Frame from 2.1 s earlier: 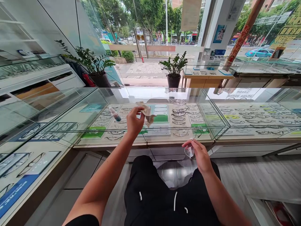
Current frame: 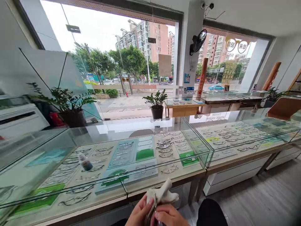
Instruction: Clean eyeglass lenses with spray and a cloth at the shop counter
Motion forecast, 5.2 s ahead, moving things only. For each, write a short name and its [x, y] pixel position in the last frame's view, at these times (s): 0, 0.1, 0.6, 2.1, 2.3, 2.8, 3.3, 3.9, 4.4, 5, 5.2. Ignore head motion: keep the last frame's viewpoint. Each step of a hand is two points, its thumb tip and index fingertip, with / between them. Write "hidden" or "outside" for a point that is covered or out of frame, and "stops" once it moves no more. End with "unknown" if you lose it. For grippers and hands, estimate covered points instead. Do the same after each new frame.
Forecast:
beige cleaning cloth: [162, 196] [161, 198] [161, 204] [166, 203] [164, 196] [162, 200] [160, 201] [166, 223] outside outside outside
thin round metal-frame eyeglasses: [154, 210] [154, 214] [158, 222] [164, 218] [164, 210] [161, 212] [163, 217] [165, 201] [168, 198] stops
left hand: [155, 200]/[159, 200] [155, 202]/[159, 201] [155, 198]/[157, 208] [159, 190]/[162, 200] [161, 197]/[163, 196] [157, 196]/[160, 200] [151, 191]/[158, 196] [165, 209]/[171, 215] [166, 207]/[172, 210] [170, 216]/[173, 200] [165, 208]/[172, 203]
right hand: [154, 215]/outside [155, 214]/outside [156, 217]/outside [162, 208]/outside [163, 203]/[161, 225] [161, 206]/outside [165, 204]/[162, 224] [167, 198]/[159, 202] [168, 197]/[161, 201] [168, 203]/[168, 206] [168, 204]/[168, 207]

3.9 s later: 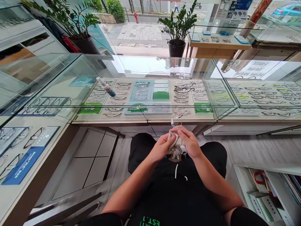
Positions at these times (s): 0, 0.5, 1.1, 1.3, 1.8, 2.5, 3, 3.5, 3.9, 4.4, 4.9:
beige cleaning cloth: [174, 143] [179, 148] [179, 147] [179, 149] [178, 149] [179, 147] [181, 145] [174, 138] [173, 148] [172, 147] [168, 147]
thin round metal-frame eyeglasses: [176, 132] [179, 131] [181, 132] [180, 132] [179, 131] [180, 130] [179, 128] [188, 136] [185, 133] [182, 134] [176, 132]
left hand: [176, 136]/[179, 140] [177, 136]/[180, 138] [180, 142]/[182, 133] [176, 136]/[182, 135] [175, 138]/[178, 140] [179, 143]/[180, 141] [182, 141]/[181, 139] [170, 128]/[172, 132] [179, 136]/[180, 136] [176, 136]/[179, 131] [174, 139]/[177, 130]
right hand: [179, 131]/[171, 131] [180, 131]/[173, 131] [180, 135]/[179, 136] [179, 135]/[179, 136] [179, 136]/[179, 139] [180, 134]/[180, 136] [181, 132]/[179, 135] [196, 126]/[193, 126] [194, 128]/[191, 129] [191, 132]/[188, 133] [180, 133]/[178, 136]

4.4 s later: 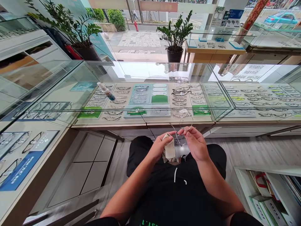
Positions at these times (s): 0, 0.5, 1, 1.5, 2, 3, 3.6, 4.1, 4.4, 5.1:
beige cleaning cloth: [169, 148] [166, 148] [159, 139] [163, 144] [163, 145] [136, 98] [137, 103] stops
thin round metal-frame eyeglasses: [179, 135] [173, 134] [171, 137] [172, 138] [172, 138] [178, 135] [178, 125] [179, 124] [172, 116] [177, 80]
left hand: [174, 137]/[177, 133] [172, 141]/[175, 132] [164, 131]/[162, 122] [169, 136]/[170, 132] [171, 139]/[173, 134] [138, 91]/[131, 83] [176, 126]/[176, 129] [180, 125]/[179, 127] [173, 114]/[170, 118] [171, 83]/[172, 83]
right hand: [188, 133]/[185, 133] [177, 134]/[176, 138] [177, 139]/[175, 142] [178, 138]/[176, 141] [178, 138]/[175, 142] [181, 133]/[178, 135] [181, 127]/[179, 127] [179, 126]/[178, 126] [183, 116]/[183, 114] [197, 93]/[204, 88]

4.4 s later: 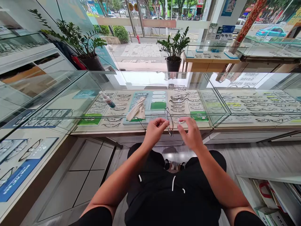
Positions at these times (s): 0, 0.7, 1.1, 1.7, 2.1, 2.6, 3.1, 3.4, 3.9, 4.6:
thin round metal-frame eyeglasses: [169, 122] [175, 88] [178, 89] hidden hidden hidden hidden hidden hidden hidden
thin dark-frame eyeglasses: [177, 87] hidden hidden [181, 81] [184, 77] [162, 99] [163, 98] [164, 98] [160, 98] [159, 108]
left hand: [170, 120]/[167, 124] [169, 91]/[170, 90] [175, 92]/[175, 91] [177, 89]/[177, 87] [179, 79]/[177, 80] [164, 98]/[161, 102] [165, 98]/[163, 100] [164, 98]/[163, 101] [159, 95]/[158, 99] [162, 99]/[161, 102]
right hand: [180, 122]/[180, 119] [195, 100]/[201, 95] [194, 99]/[200, 94] [194, 98]/[200, 94] [193, 98]/[200, 94] [182, 99]/[182, 103] [164, 99]/[167, 102] [164, 99]/[169, 104] [171, 99]/[170, 98] [163, 101]/[167, 104]

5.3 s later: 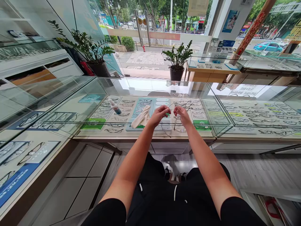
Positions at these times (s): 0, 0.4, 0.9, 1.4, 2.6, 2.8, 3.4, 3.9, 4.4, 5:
small spray bottle: [115, 107] [115, 107] [115, 107] [115, 107] [115, 107] [115, 107] [124, 115] [133, 125] [158, 143] [162, 139]
thin dark-frame eyeglasses: [171, 117] [172, 116] [171, 114] [171, 111] [172, 114] [172, 115] [171, 114] [176, 125] [189, 143] [187, 147]
left hand: [170, 109]/[168, 111] [169, 108]/[167, 111] [170, 110]/[169, 112] [169, 108]/[169, 108] [141, 114]/[132, 107] [134, 114]/[118, 108] unknown
right hand: [175, 107]/[176, 113] [175, 106]/[173, 112] [167, 113]/[169, 118] [168, 111]/[166, 110] [170, 112]/[169, 116] [170, 112]/[169, 115] [170, 112]/[168, 115] [176, 119]/[172, 122] [189, 139]/[183, 140] [188, 141]/[181, 144]

